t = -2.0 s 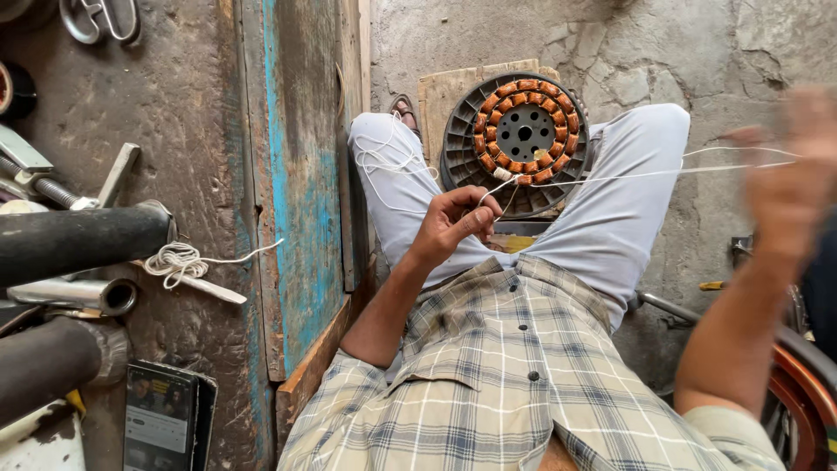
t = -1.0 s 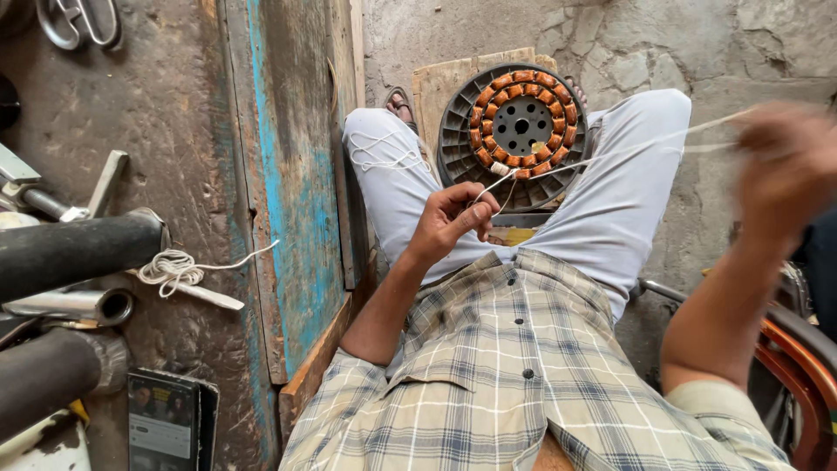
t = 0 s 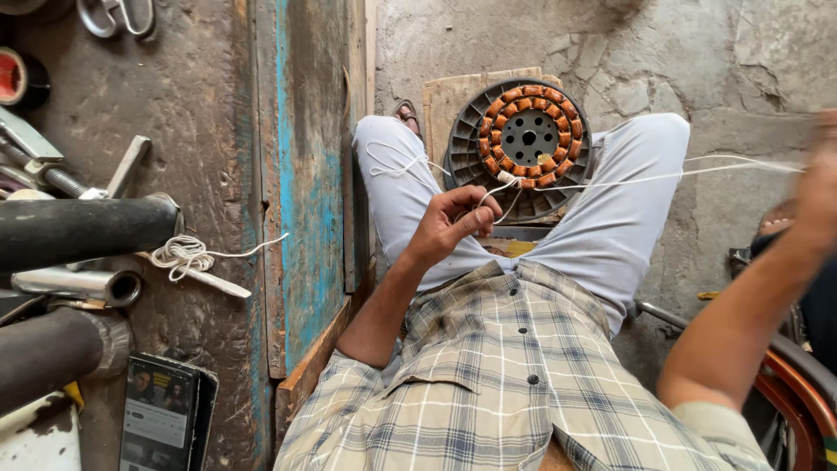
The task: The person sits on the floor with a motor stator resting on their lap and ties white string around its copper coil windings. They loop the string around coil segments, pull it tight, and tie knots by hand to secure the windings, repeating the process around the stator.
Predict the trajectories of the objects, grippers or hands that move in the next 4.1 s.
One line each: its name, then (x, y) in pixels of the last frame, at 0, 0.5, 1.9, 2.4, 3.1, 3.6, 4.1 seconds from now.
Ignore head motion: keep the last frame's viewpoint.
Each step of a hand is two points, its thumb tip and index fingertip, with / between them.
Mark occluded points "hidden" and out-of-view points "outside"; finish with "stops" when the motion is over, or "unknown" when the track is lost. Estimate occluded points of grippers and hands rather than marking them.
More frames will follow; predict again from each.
white tying string: (588, 183) (583, 186) (535, 188) (517, 187) (500, 188) (546, 185) (545, 185)
left hand: (487, 214)/(494, 213) (478, 225)/(487, 223) (478, 226)/(494, 222) (472, 230)/(491, 227) (479, 203)/(505, 202) (486, 161)/(485, 133) (508, 194)/(510, 182)
right hand: (741, 144)/(784, 108) (729, 194)/(770, 166) (579, 188)/(596, 185) (553, 208)/(571, 180) (525, 216)/(534, 202) (526, 213)/(529, 210) (519, 218)/(525, 215)

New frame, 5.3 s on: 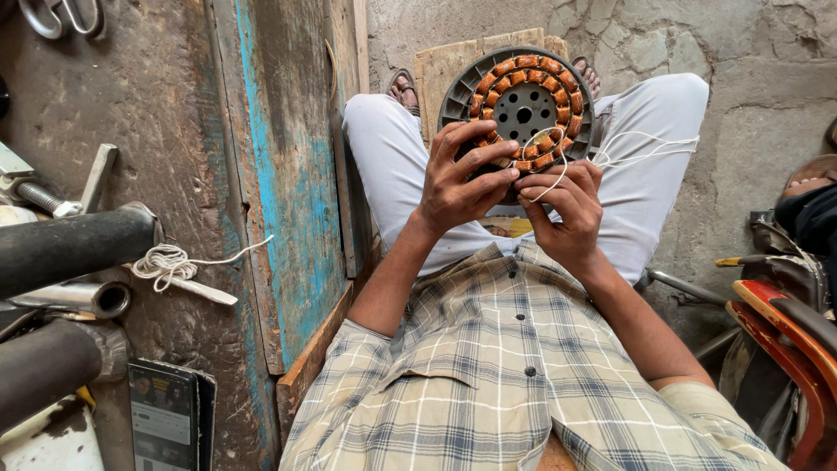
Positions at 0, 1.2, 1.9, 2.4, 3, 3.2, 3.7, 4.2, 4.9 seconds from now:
white tying string: (562, 164) (537, 133) (547, 123) (550, 129) (664, 148) (631, 149) (524, 215) (513, 189) (509, 204)
copper-wound motor stator: (524, 114) (528, 111) (526, 114) (524, 115) (527, 112) (523, 114) (523, 111) (524, 112) (512, 136)
left hand: (515, 182)/(514, 173) (516, 169)/(504, 143) (511, 175)/(515, 167) (516, 179)/(515, 165) (520, 176)/(517, 162) (517, 176)/(513, 163) (515, 172)/(513, 156) (512, 173)/(512, 158) (507, 196)/(493, 183)
right hand: (520, 193)/(528, 193) (516, 149)/(520, 149) (519, 143)/(528, 143) (569, 129)/(581, 112) (779, 146)/(789, 128) (602, 187)/(641, 124) (528, 254)/(520, 243) (534, 229)/(521, 248) (544, 245)/(527, 267)

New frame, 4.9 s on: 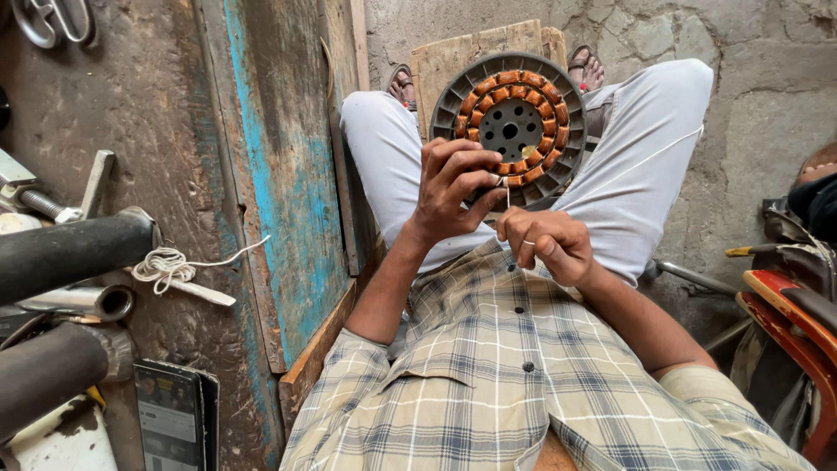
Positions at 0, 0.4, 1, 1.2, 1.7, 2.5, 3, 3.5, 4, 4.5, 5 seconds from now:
white tying string: (509, 199) (511, 185) (557, 242) (579, 238) (524, 214) (499, 196) (539, 181) (468, 166) (470, 166) (470, 190) (506, 184)
copper-wound motor stator: (510, 130) (514, 108) stops
left hand: (508, 190)/(492, 177) (503, 175)/(495, 152) (543, 251)/(542, 240) (536, 243)/(528, 237) (521, 262)/(513, 221) (495, 251)/(506, 225) (478, 215)/(469, 177) (369, 166)/(330, 154) (377, 163)/(394, 166) (438, 197)/(442, 201) (512, 232)/(498, 185)
right hand: (544, 239)/(528, 262) (534, 233)/(522, 251) (573, 251)/(572, 246) (627, 234)/(630, 231) (550, 237)/(556, 224) (532, 237)/(533, 226) (539, 223)/(537, 211) (602, 162)/(608, 153) (581, 178)/(583, 164) (525, 196)/(530, 181) (516, 212)/(520, 197)

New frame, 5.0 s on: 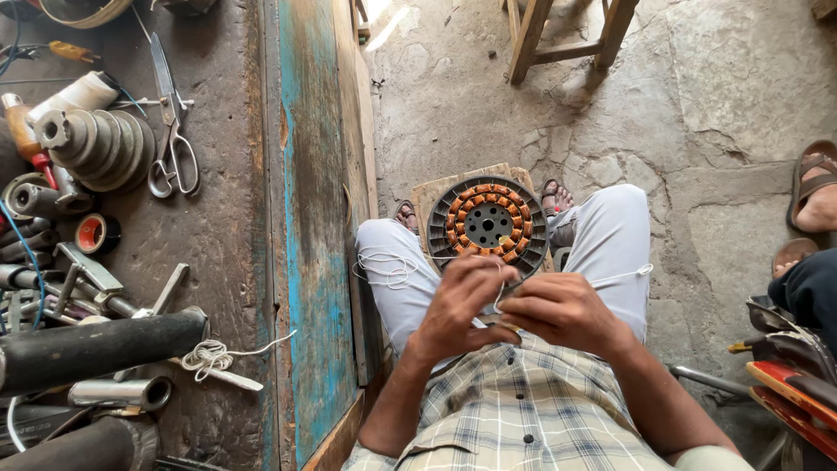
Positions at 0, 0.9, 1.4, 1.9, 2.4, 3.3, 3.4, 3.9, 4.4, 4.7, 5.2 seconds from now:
white tying string: (498, 290) (435, 245) (468, 270) (391, 258) (394, 259) (450, 258) (403, 255) (397, 258) (391, 257) (440, 265) (402, 265)
left hand: (511, 334)/(492, 292) (371, 252)/(371, 248) (437, 279)/(447, 277) (508, 306)/(504, 283) (467, 293)/(448, 255) (412, 262)/(417, 260) (370, 248)/(368, 240) (447, 280)/(451, 274) (501, 311)/(493, 271) (423, 264)/(435, 267) (417, 329)/(430, 336)
right hand: (510, 314)/(511, 300) (573, 244)/(575, 235) (533, 271)/(533, 260) (514, 295)/(514, 282) (519, 282)/(517, 271) (544, 265)/(545, 255) (561, 251)/(563, 240) (528, 277)/(527, 268) (512, 293)/(511, 281) (546, 271)/(545, 259) (605, 227)/(605, 214)

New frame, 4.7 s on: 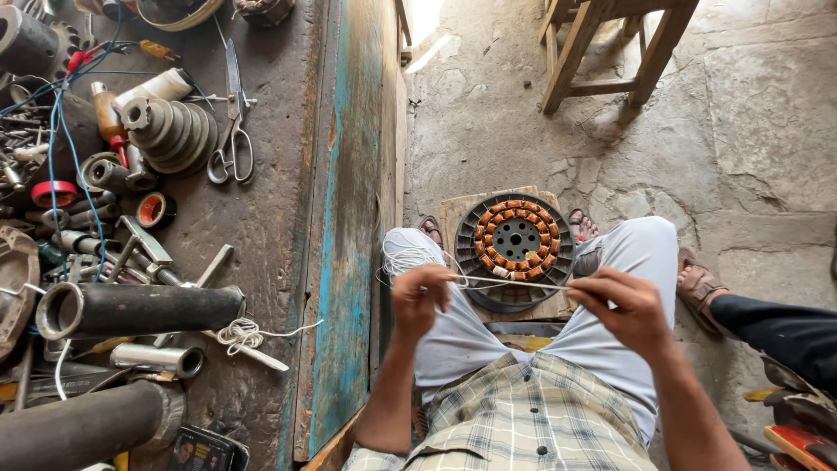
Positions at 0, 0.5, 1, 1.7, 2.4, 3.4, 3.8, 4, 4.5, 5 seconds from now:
white tying string: (464, 279) (427, 275) (422, 266) (419, 270) stops
left hand: (448, 277)/(459, 281) (437, 338)/(448, 347) (509, 307)/(509, 289) (518, 317)/(521, 303) (518, 315)/(518, 303) (517, 303)/(511, 291) (517, 301)/(511, 290) (518, 300)/(510, 291) (518, 300)/(512, 290) (527, 316)/(526, 305)
right hand: (571, 296)/(570, 284) (634, 258)/(636, 246) (570, 318)/(551, 309) (576, 289)/(580, 271) (544, 311)/(551, 299) (551, 282)/(562, 284) (555, 283)/(565, 287) (558, 284)/(568, 288) (545, 277)/(547, 271) (544, 281)/(551, 264)

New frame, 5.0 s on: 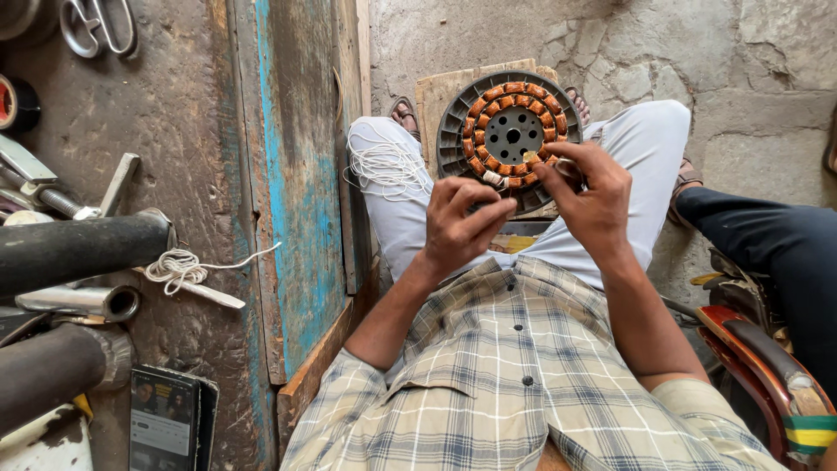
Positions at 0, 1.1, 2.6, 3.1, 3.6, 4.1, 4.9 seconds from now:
white tying string: (387, 166) (495, 193) (499, 196) (497, 199) (503, 198) (499, 195) (573, 171)
left hand: (511, 213)/(511, 203) (482, 216)/(504, 221) (501, 222)/(509, 220) (498, 221)/(507, 221) (504, 221)/(514, 221) (501, 217)/(509, 216) (497, 216)/(506, 215)
right hand: (532, 175)/(542, 155) (766, 147)/(761, 146) (638, 198)/(625, 190) (600, 206)/(591, 198) (579, 221)/(577, 204) (571, 214)/(576, 190) (751, 135)/(769, 114)

